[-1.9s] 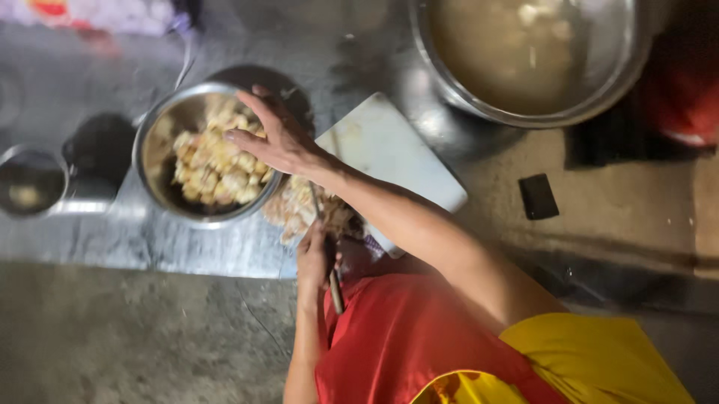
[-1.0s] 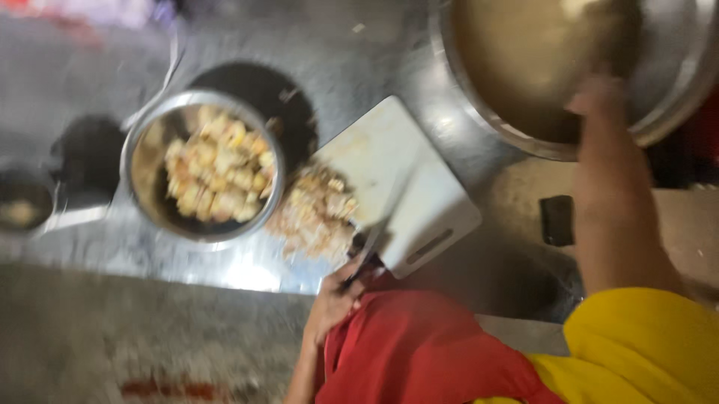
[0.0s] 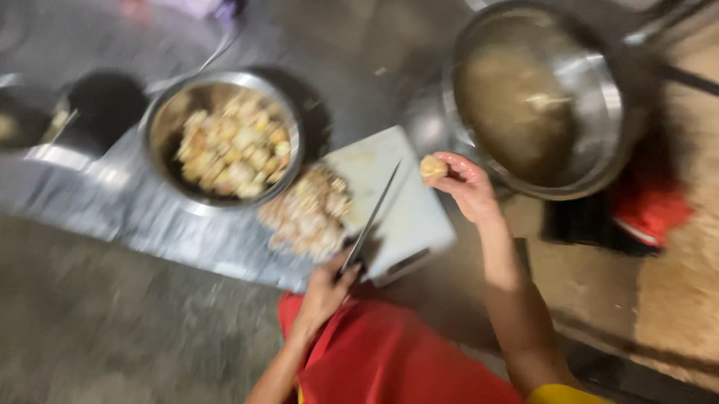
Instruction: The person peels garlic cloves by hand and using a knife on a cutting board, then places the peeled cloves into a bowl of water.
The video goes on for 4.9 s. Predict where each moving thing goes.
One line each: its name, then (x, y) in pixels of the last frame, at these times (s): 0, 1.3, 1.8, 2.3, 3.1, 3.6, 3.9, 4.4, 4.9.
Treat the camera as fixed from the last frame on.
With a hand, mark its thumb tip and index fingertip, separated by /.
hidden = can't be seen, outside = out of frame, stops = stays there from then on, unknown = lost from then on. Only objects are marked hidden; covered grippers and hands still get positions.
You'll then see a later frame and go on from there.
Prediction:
long kitchen knife: (368, 224) (360, 239) (351, 239) (360, 231) (373, 226) (379, 210) stops
small garlic bulb: (433, 167) (379, 210) (378, 215) (383, 210) (376, 213) (376, 211) (381, 211) (374, 211) (380, 208)
left hand: (355, 271)/(354, 250) (346, 283)/(349, 266) (342, 280)/(342, 265) (345, 279)/(341, 262) (349, 275)/(349, 267) (366, 246)/(362, 242) (366, 247)/(363, 245) (378, 244)/(373, 248) (368, 249)/(364, 248)
right hand: (440, 182)/(439, 158) (386, 221)/(385, 211) (383, 222)/(385, 203) (380, 220)/(385, 204) (380, 221)/(381, 204) (378, 220)/(379, 204) (383, 221)/(383, 204) (369, 230)/(379, 208) (382, 219)/(384, 198)

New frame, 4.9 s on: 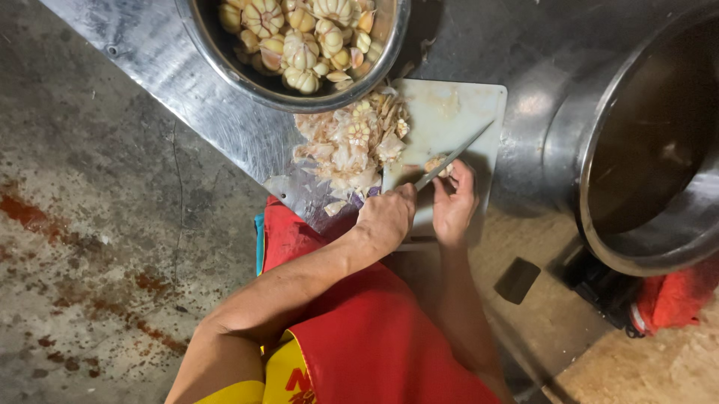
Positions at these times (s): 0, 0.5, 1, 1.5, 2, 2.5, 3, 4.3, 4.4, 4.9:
long kitchen knife: (440, 167) (439, 161) (439, 161) (435, 183) (418, 174) (415, 177) (399, 177) (395, 181) (394, 180) (410, 163)
small garlic bulb: (440, 166) (440, 161) (439, 163) (435, 182) (426, 178) (430, 176) (417, 174) (411, 159) stops
left hand: (402, 202)/(397, 198) (406, 193)/(403, 192) (402, 194)/(401, 189) (392, 214)/(391, 206) (389, 200)/(381, 204) (370, 221)/(368, 213) (363, 223)/(359, 213) (349, 221)/(349, 215) (350, 219)/(352, 215) (373, 196)/(374, 186)
right hand: (434, 179)/(453, 157) (436, 172)/(446, 155) (441, 171)/(449, 159) (428, 191)/(443, 176) (435, 196)/(441, 185) (432, 197)/(452, 181) (412, 185)/(419, 166) (409, 170)/(418, 157) stops

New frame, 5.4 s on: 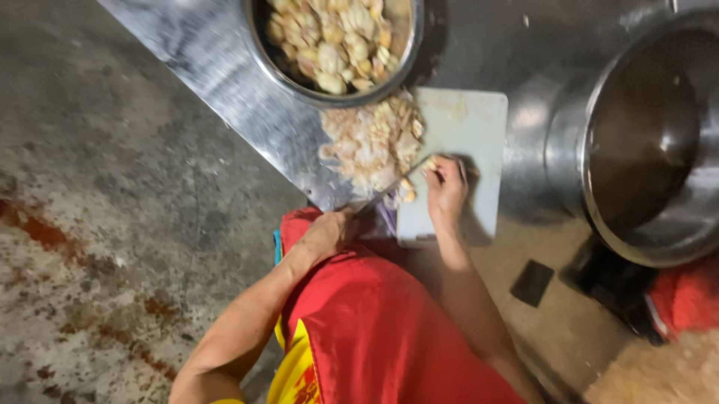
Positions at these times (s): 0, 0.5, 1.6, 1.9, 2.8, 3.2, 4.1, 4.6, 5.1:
long kitchen knife: (390, 187) (399, 175) (429, 183) (421, 176) (400, 192) (368, 165) (412, 180) (437, 184) (414, 194)
left hand: (353, 217)/(356, 207) (359, 202)/(358, 200) (417, 203)/(420, 176) (408, 197)/(408, 168) (397, 194)/(407, 178) (370, 174)/(372, 155) (402, 201)/(402, 172) (415, 219)/(414, 180) (406, 207)/(417, 184)
right hand: (428, 164)/(436, 157) (415, 169)/(421, 161) (435, 194)/(437, 184) (432, 194)/(441, 180) (425, 193)/(427, 175) (453, 189)/(446, 179) (423, 188)/(424, 176) (424, 193)/(429, 177) (427, 196)/(429, 187)

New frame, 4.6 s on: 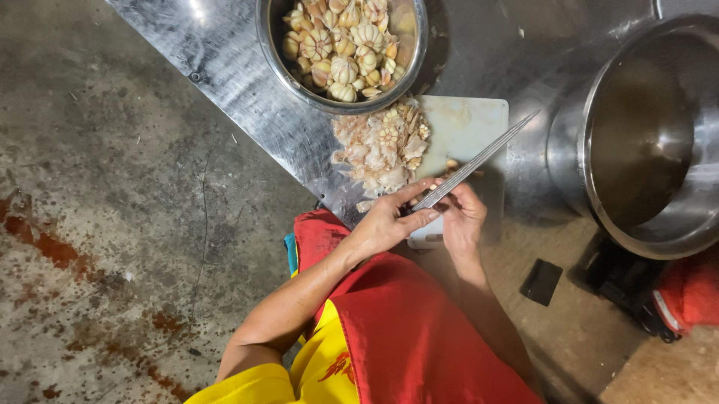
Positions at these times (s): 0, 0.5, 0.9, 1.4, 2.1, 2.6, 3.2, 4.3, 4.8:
long kitchen knife: (452, 183) (431, 193) (431, 185) (394, 173) (448, 189) (423, 181) (384, 169) (478, 188) (449, 182)
tan garlic clove: (450, 173) (450, 173) (450, 173) (450, 173) (450, 173) (450, 173) (450, 173) hidden (457, 189)
left hand: (433, 215)/(429, 181) (424, 204)/(432, 186) (420, 199)/(432, 187) (393, 182)/(395, 168) (427, 216)/(427, 185) (410, 197)/(424, 187) (387, 179)/(386, 165) (450, 218)/(456, 185) (431, 197)/(447, 192)
right hand: (436, 198)/(441, 182) (441, 198)/(443, 190) (439, 191)/(442, 180) (416, 202)/(427, 197) (433, 199)/(432, 183) (442, 194)/(436, 185) (466, 168)/(468, 162) (463, 196)/(461, 182) (459, 188)/(443, 180)

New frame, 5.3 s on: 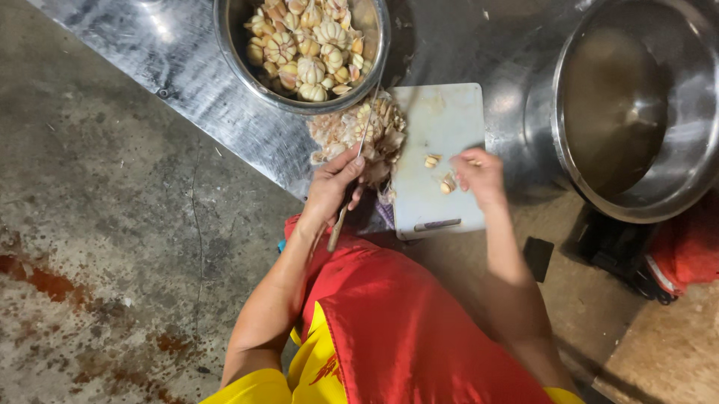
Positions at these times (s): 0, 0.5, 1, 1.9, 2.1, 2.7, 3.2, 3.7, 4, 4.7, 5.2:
long kitchen knife: (358, 157) (383, 165) (402, 174) (411, 166) (411, 165) (359, 187) (360, 202) (381, 171) (435, 179) (468, 183) (425, 167)
tan garlic clove: (431, 160) (429, 166) (427, 164) (419, 172) (422, 168) (422, 141) hidden hidden hidden hidden hidden
left hand: (360, 161)/(368, 148) (385, 178)/(380, 151) (401, 189)/(400, 170) (396, 180)/(412, 169) (399, 180)/(414, 168) (367, 177)/(369, 166) (371, 183)/(372, 170) (383, 187)/(378, 162) (420, 202)/(421, 169) (434, 220)/(435, 183) (410, 185)/(428, 183)
right hand: (451, 160)/(453, 156) (425, 170)/(431, 160) (427, 172)/(429, 162) (423, 182)/(425, 164) (424, 175)/(425, 163) (418, 115)/(421, 110) (476, 119)/(474, 110) (460, 188)/(459, 167) (460, 183)/(447, 166) (453, 195)/(449, 179) (445, 190)/(444, 164)

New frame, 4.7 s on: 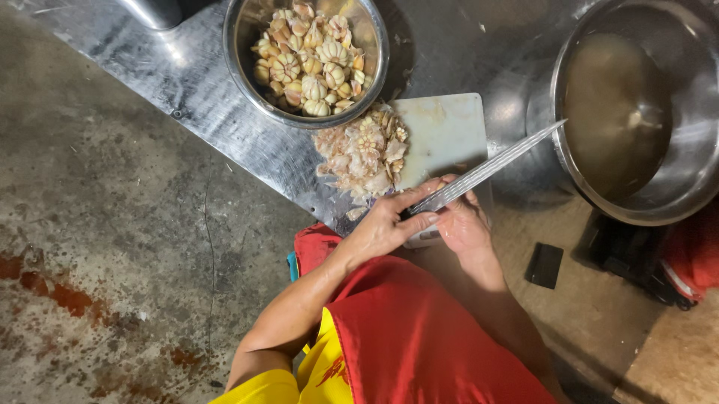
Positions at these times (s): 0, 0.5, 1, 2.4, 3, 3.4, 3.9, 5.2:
long kitchen knife: (463, 184) (420, 170) (393, 168) (417, 184) (373, 153) (393, 196) (371, 174) (414, 181)
small garlic bulb: (439, 181) (435, 180) (449, 183) (435, 186) (442, 178) (423, 112) hidden hidden
left hand: (431, 220)/(431, 185) (406, 188)/(424, 186) (395, 178)/(400, 160) (410, 195)/(426, 180) (368, 171)/(380, 166) (391, 188)/(395, 184) (372, 188)/(372, 177) (407, 196)/(418, 177)
right hand: (452, 198)/(447, 183) (441, 191)/(440, 167) (441, 197)/(449, 165) (433, 193)/(436, 175) (442, 185)/(441, 167) (433, 117)/(437, 87) (452, 175)/(453, 169) (433, 186)/(426, 173)

